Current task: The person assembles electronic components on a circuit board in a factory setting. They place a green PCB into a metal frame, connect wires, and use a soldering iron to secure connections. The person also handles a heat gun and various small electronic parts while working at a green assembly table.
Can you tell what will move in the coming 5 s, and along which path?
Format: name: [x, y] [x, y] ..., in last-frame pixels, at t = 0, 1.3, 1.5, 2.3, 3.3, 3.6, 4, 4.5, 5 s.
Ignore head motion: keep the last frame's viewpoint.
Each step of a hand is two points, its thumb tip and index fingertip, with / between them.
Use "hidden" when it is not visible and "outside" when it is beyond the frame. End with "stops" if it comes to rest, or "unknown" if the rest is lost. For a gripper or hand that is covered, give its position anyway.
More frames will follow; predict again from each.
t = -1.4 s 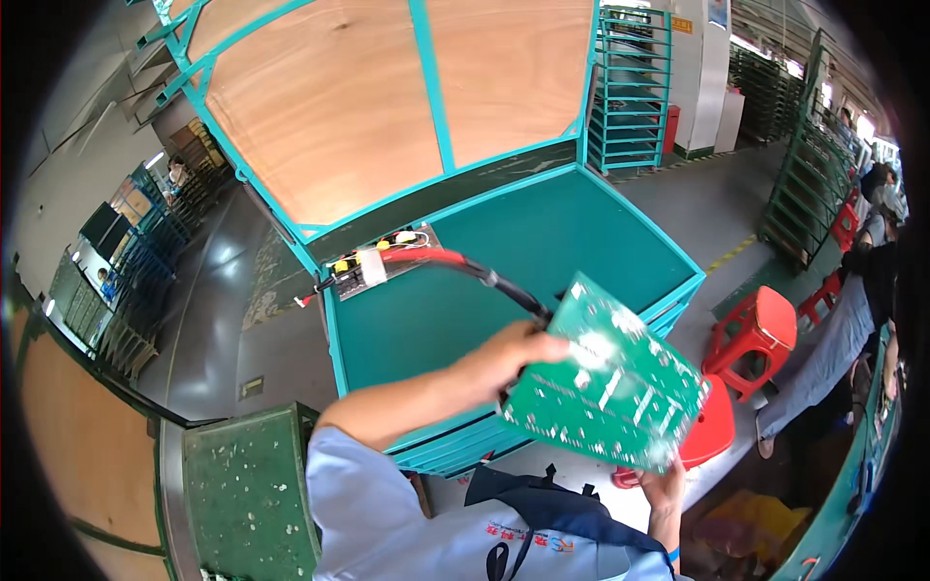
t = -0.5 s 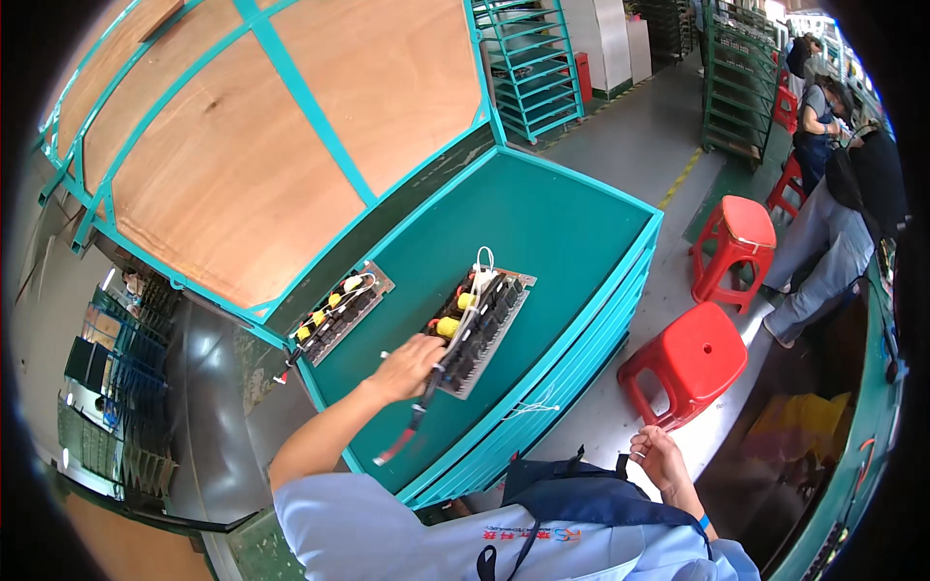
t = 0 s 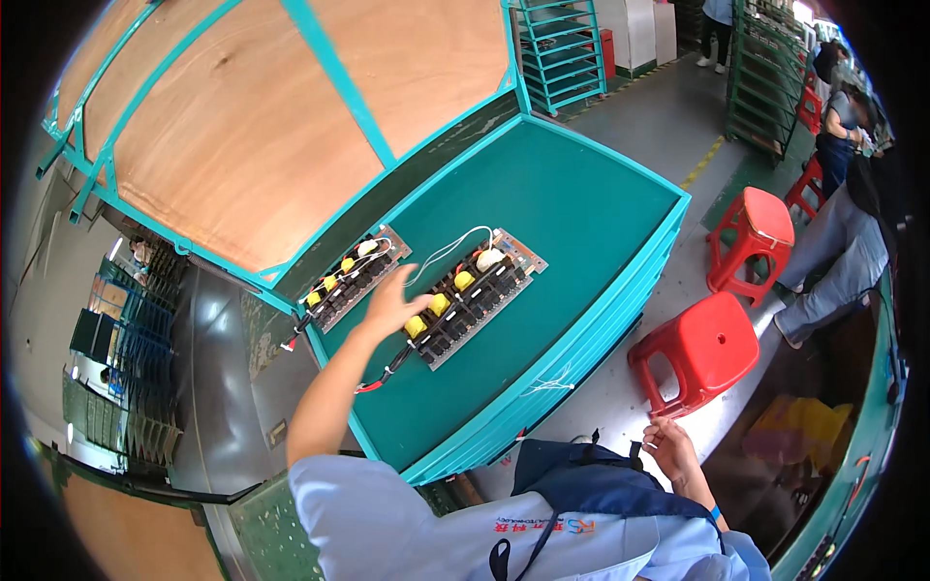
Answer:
circuit board with yellow transformers, heat sinks and wires: [471, 298] [476, 294] [476, 295] [472, 186] hidden hidden hidden hidden hidden
left hand: [426, 300]/[413, 269] [455, 316]/[433, 285] [456, 324]/[434, 300] [465, 196]/[445, 191] [427, 210]/[411, 200] [588, 243]/[584, 232] [781, 530]/[785, 526] unknown
right hand: [665, 420]/[656, 423] [659, 422]/[651, 424] [651, 423]/[644, 423] [674, 443]/[669, 446] [661, 467]/[653, 467] [698, 505]/[694, 503] outside outside outside

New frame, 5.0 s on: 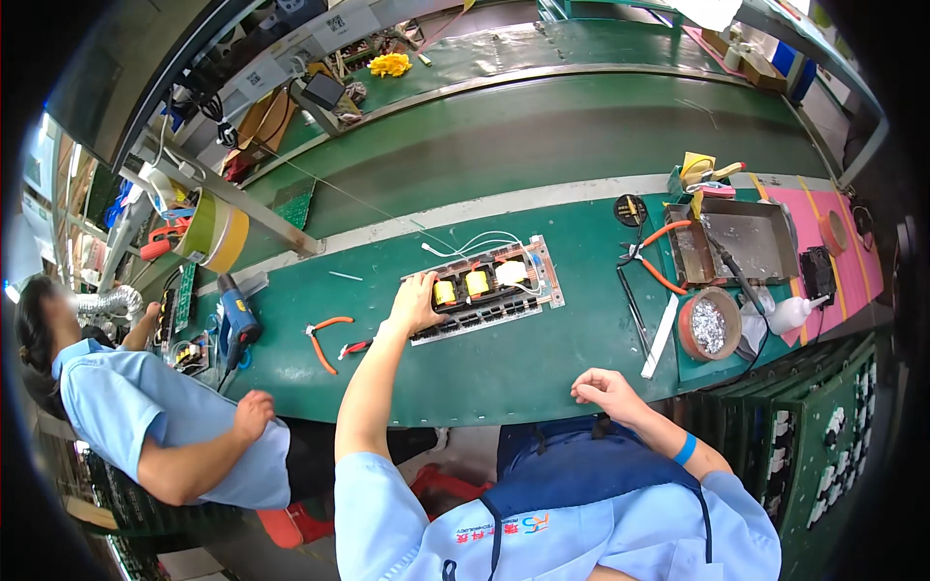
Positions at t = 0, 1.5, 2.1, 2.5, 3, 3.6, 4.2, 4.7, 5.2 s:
circuit board with yellow transformers and long white leads: [482, 290] [451, 371] [436, 373] [433, 374] [435, 373] [435, 372] [413, 368] [417, 360] [416, 359]
left hand: [444, 317]/[434, 275] [424, 400]/[411, 365] [430, 409]/[395, 370] [432, 447]/[414, 431] [449, 435]/[433, 421] [439, 408]/[416, 380] [426, 395]/[399, 371] [433, 398]/[398, 369] [396, 357]/[399, 338]
right hand: [579, 388]/[575, 390] [475, 340]/[469, 335] [457, 326]/[451, 319] [451, 340]/[445, 337] [452, 340]/[445, 333] [447, 343]/[444, 340] [416, 337]/[415, 337] [460, 301]/[459, 298] [435, 301]/[430, 289]

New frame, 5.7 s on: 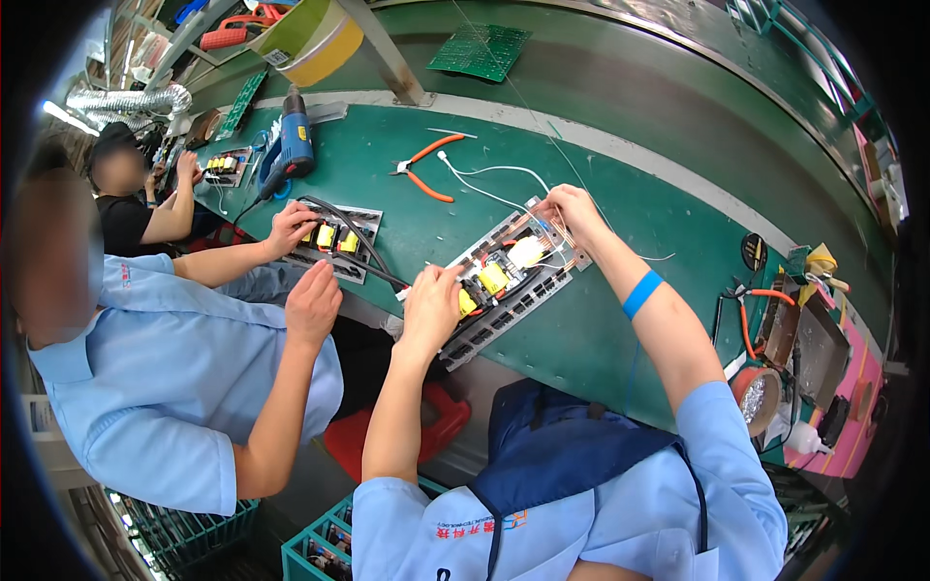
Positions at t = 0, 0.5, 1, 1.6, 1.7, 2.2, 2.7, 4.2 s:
left hand: [456, 285]/[458, 269] [518, 274]/[497, 250] [529, 285]/[508, 256] [553, 328]/[534, 294] [556, 332]/[538, 299] [565, 344]/[548, 309] [564, 350]/[548, 314] [622, 443]/[623, 419]
right hand: [546, 197]/[541, 200] [601, 192]/[599, 182] [615, 202]/[614, 191] [624, 212]/[618, 213] [625, 213]/[619, 215] [628, 216]/[625, 223] [630, 218]/[630, 221] [648, 257]/[647, 250]

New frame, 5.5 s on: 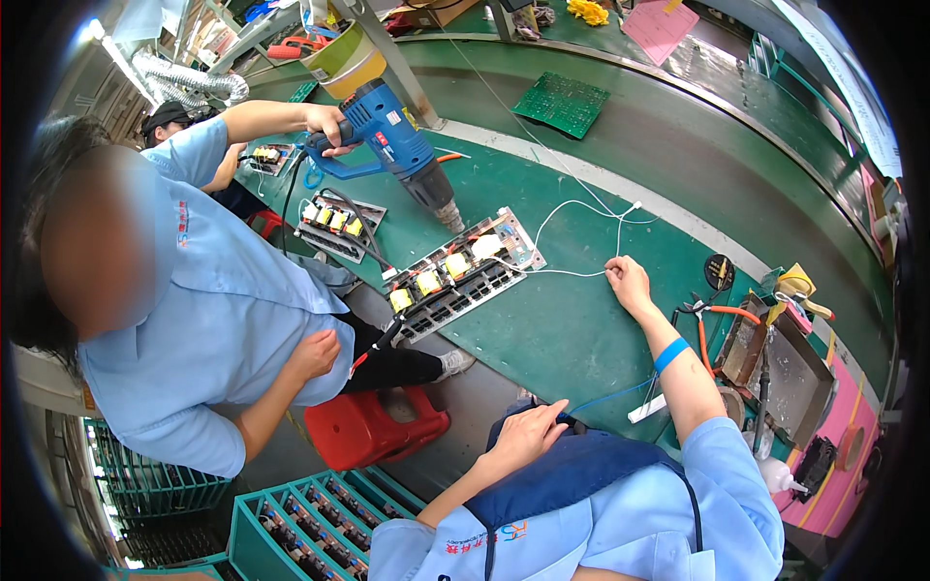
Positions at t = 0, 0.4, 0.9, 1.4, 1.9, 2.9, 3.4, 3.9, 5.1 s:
green PCB panel with white relays: [561, 105] [561, 105] [561, 105] [561, 105] [561, 105] [561, 105] [616, 113] [622, 113] [666, 351]

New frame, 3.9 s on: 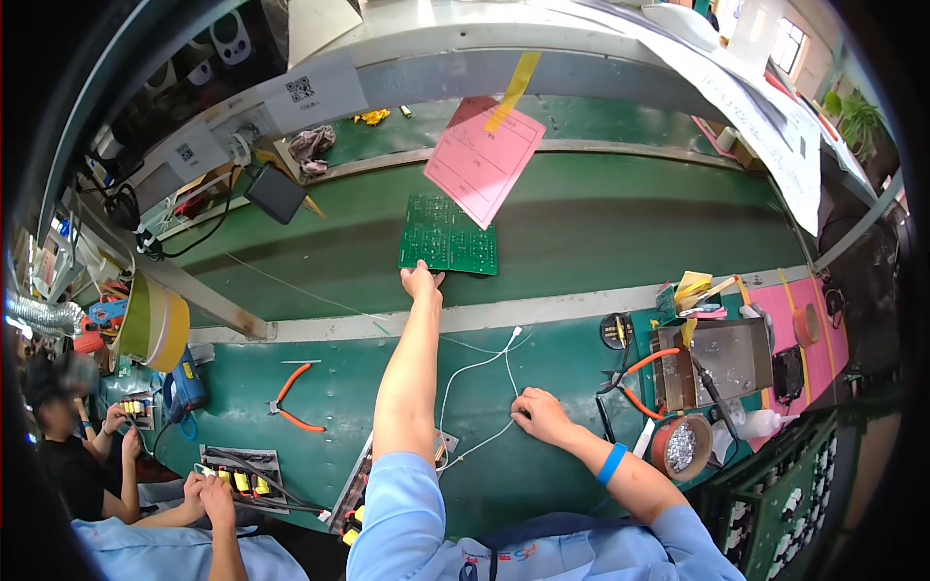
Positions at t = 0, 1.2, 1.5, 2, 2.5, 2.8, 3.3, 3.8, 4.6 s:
green PCB panel with white relays: [449, 237] [642, 544] [646, 551] [631, 540] [635, 536] [636, 537] [627, 537] [611, 539] [601, 573]
left hand: [422, 260]/[420, 262] [530, 487]/[517, 442] [542, 510]/[525, 451] [537, 479]/[514, 434] [525, 485]/[507, 437] [509, 488]/[498, 441] [507, 486]/[496, 442] [510, 489]/[498, 443] [509, 524]/[485, 470]
right hand: [515, 417]/[518, 413] [671, 416]/[647, 418] [674, 420]/[649, 422] [675, 432]/[648, 428] [659, 437]/[636, 424] [659, 430]/[632, 427] [640, 455]/[621, 423] [641, 449]/[620, 424] [646, 438]/[616, 440]

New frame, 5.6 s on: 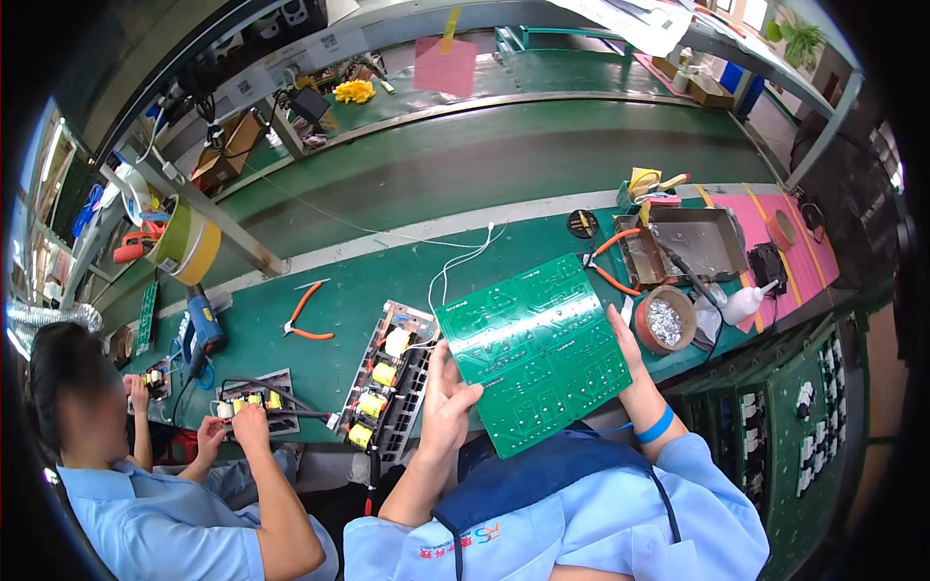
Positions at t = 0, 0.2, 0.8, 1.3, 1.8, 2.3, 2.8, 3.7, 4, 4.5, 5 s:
green PCB panel with white relays: [535, 354] [533, 353] [620, 373] [765, 399] [847, 467] [825, 503] [830, 480] [830, 477] [843, 463] hidden hidden
left hand: [480, 389]/[451, 334] [474, 391]/[448, 335] [542, 395]/[526, 340] [708, 397]/[707, 351] [775, 407]/[775, 398] [760, 402]/[758, 395] [770, 405]/[766, 399] [766, 415]/[762, 411] [758, 416]/[757, 409] [687, 409]/[684, 405] [394, 410]/[357, 390]
right hand: [607, 306]/[570, 309] [606, 314]/[573, 316] [675, 345]/[645, 338] [785, 393]/[770, 386] [838, 493]/[843, 479] [818, 483]/[831, 486] [821, 460]/[828, 467] [822, 460]/[826, 462] [847, 427]/[853, 427] [823, 388]/[830, 370] [700, 436]/[683, 420]

